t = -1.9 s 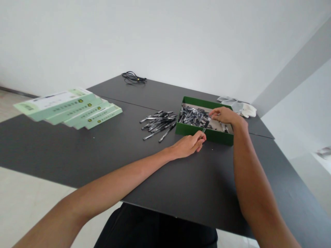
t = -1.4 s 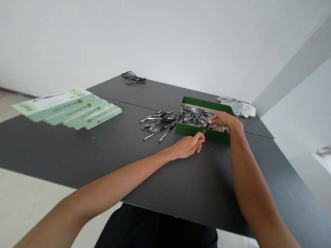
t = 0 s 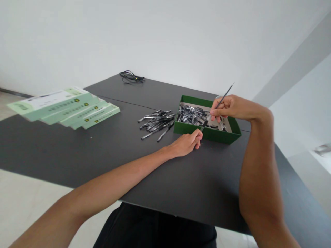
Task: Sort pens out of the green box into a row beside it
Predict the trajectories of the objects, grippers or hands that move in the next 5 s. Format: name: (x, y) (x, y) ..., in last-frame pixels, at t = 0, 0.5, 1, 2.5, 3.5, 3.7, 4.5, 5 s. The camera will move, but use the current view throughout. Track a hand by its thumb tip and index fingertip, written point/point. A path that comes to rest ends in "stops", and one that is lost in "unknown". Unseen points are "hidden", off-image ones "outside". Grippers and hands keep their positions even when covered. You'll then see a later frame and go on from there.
thin black ink refill: (222, 99) (215, 105) hidden hidden hidden hidden hidden hidden
right hand: (209, 115)/(211, 116) (207, 115)/(207, 114) (212, 108)/(210, 109) (209, 123)/(205, 114) (214, 125)/(210, 120) (214, 127)/(215, 122) (215, 125)/(219, 120) (212, 125)/(216, 120)

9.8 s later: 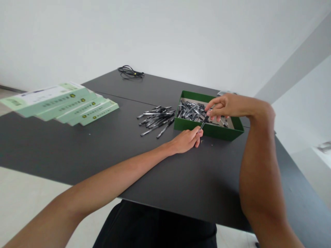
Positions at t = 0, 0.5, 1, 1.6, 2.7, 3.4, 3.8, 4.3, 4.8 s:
right hand: (205, 115)/(206, 116) (204, 114)/(207, 117) (206, 116)/(208, 118) (204, 116)/(207, 119) (211, 118)/(212, 115) (211, 126)/(211, 125) (208, 121)/(210, 124) (208, 117)/(206, 115) (211, 117)/(209, 117)

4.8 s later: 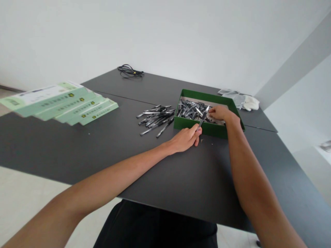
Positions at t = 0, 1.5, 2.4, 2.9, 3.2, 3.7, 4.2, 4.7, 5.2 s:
clear pen with black grip: (201, 122) (201, 122) (201, 122) (200, 122) (198, 120) (196, 112) (179, 103) (166, 122) (161, 119)
clear pen cap: hidden (210, 101) (206, 111) (206, 112) (204, 111) (203, 99) (187, 83) hidden hidden
left hand: (202, 131)/(201, 136) (202, 131)/(201, 136) (201, 132)/(200, 137) (200, 132)/(198, 137) (199, 131)/(197, 136) (199, 126)/(199, 128) (201, 141)/(203, 143) (200, 143)/(202, 146) (200, 143)/(203, 146)
right hand: (211, 116)/(209, 115) (211, 100)/(210, 100) (201, 108)/(205, 112) (202, 109)/(203, 113) (200, 108)/(201, 112) (197, 105)/(197, 108) (177, 89)/(178, 94) (159, 113)/(162, 115) (161, 110)/(160, 100)

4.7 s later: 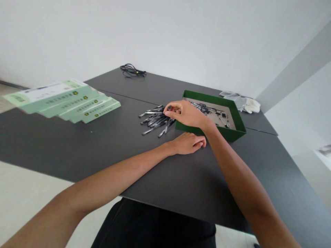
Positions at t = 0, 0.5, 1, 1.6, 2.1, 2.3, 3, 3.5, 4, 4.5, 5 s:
clear pen with black grip: (168, 123) (163, 119) (164, 142) stops
clear pen barrel with black grip: hidden hidden hidden hidden hidden hidden hidden hidden (195, 101) (201, 95) (194, 100)
left hand: (202, 144)/(204, 147) (202, 144)/(204, 147) (202, 144)/(204, 147) (202, 144)/(204, 147) (201, 144)/(204, 147) (201, 144)/(204, 147) (200, 145)/(204, 147) (200, 145)/(203, 147) (200, 146)/(203, 148) (200, 140)/(204, 144) (190, 120)/(193, 122)
right hand: (163, 113)/(165, 115) (165, 110)/(164, 101) (205, 97)/(204, 94) (203, 120)/(203, 117) (207, 121)/(205, 120) (207, 119)/(206, 118) (195, 116)/(191, 113) (196, 115)/(193, 115) (197, 105)/(193, 105) (195, 95)/(193, 99) (191, 99)/(191, 96)

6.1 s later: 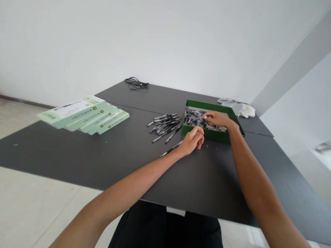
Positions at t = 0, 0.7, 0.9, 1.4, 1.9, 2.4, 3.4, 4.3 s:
clear pen barrel with black grip: (201, 127) (207, 138) (208, 139) (204, 137) (208, 136) (209, 139) (201, 134) (203, 134)
thin black ink refill: hidden hidden hidden hidden hidden (212, 122) (211, 111) (224, 112)
left hand: (203, 134)/(203, 136) (210, 147)/(201, 146) (213, 146)/(201, 148) (208, 137)/(203, 149) (211, 141)/(214, 144) (213, 146)/(215, 147) (206, 138)/(208, 136) (206, 138)/(207, 139)
right hand: (204, 119)/(202, 120) (204, 123)/(203, 124) (205, 121)/(203, 122) (211, 121)/(205, 117) (223, 124)/(218, 120) (216, 124)/(214, 122) (219, 109)/(218, 111) (229, 111)/(232, 110)

